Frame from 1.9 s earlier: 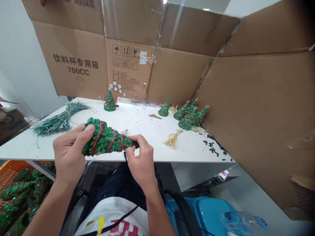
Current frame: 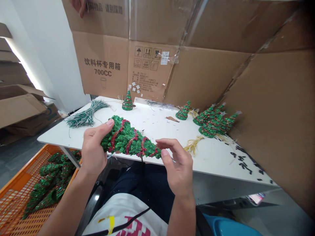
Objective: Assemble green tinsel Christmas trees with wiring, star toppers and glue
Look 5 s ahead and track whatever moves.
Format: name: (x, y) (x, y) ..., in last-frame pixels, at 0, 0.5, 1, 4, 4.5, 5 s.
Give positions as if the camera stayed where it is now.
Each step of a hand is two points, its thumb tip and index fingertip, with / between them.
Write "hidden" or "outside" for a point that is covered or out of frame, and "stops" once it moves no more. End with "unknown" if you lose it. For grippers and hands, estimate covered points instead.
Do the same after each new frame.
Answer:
left hand: (113, 123)/(106, 129) (112, 121)/(107, 140) (113, 123)/(107, 143) (100, 113)/(104, 120) unknown
right hand: (163, 148)/(156, 144) (158, 149)/(155, 145) (156, 150)/(153, 143) (147, 153)/(154, 145) (150, 151)/(153, 139) (150, 159)/(159, 143)

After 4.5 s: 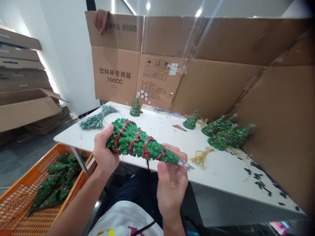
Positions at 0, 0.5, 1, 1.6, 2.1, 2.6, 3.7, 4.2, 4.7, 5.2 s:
green Christmas tree with red garland and star: (138, 144) (144, 148) (169, 166) (174, 176) (157, 141) (162, 144) (190, 150) (173, 160) (166, 165) (158, 168)
single thin green wire: hidden hidden hidden (117, 137) (117, 137) (117, 137) (121, 129) (128, 115) (126, 123) (125, 120)
right hand: (160, 159)/(164, 148) (160, 167)/(170, 152) (189, 152)/(184, 139) (195, 156)/(174, 156) (211, 147)/(197, 142) unknown

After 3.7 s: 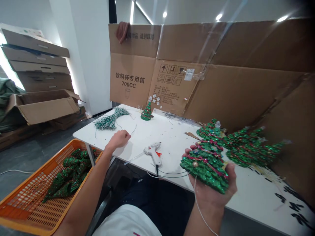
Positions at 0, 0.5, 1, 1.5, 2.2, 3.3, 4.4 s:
green Christmas tree with red garland and star: (207, 161) (188, 170) (181, 175) (171, 176) (165, 177) (164, 175) (166, 173)
single thin green wire: (133, 132) (147, 120) (146, 128) (143, 125) (129, 122) (132, 120) (124, 133)
left hand: (133, 136)/(130, 136) (152, 134)/(155, 141) (153, 134)/(158, 145) (154, 132)/(159, 139) (155, 131)/(154, 140) (151, 130)/(153, 138) (158, 145)/(157, 144)
right hand: (228, 160)/(207, 145) (204, 169)/(180, 150) (198, 177)/(167, 149) (185, 175)/(159, 152) (177, 177)/(155, 156) (174, 173)/(156, 153) (176, 169)/(158, 153)

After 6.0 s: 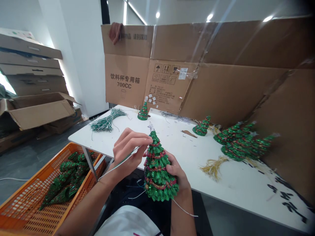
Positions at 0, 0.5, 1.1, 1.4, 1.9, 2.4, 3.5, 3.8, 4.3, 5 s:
green Christmas tree with red garland and star: (159, 169) (160, 168) (160, 167) (160, 167) (157, 166) (156, 164) (154, 165) (155, 162) stops
single thin green wire: (124, 161) (125, 169) (124, 170) (124, 169) (120, 153) (115, 150) (106, 148) (118, 161) (116, 148) (109, 143)
left hand: (147, 142)/(153, 143) (145, 145)/(157, 146) (147, 147)/(156, 147) (147, 146)/(155, 148) (151, 139)/(149, 139) (147, 139)/(151, 138) (148, 135)/(144, 138) (147, 136)/(149, 135) (148, 135)/(145, 133) (142, 131)/(137, 133)
right hand: (165, 166)/(154, 150) (166, 165)/(155, 148) (166, 165)/(157, 149) (166, 164)/(156, 149) (161, 163)/(152, 146) (159, 160)/(152, 146) (156, 158)/(148, 148) (158, 155)/(150, 148) stops

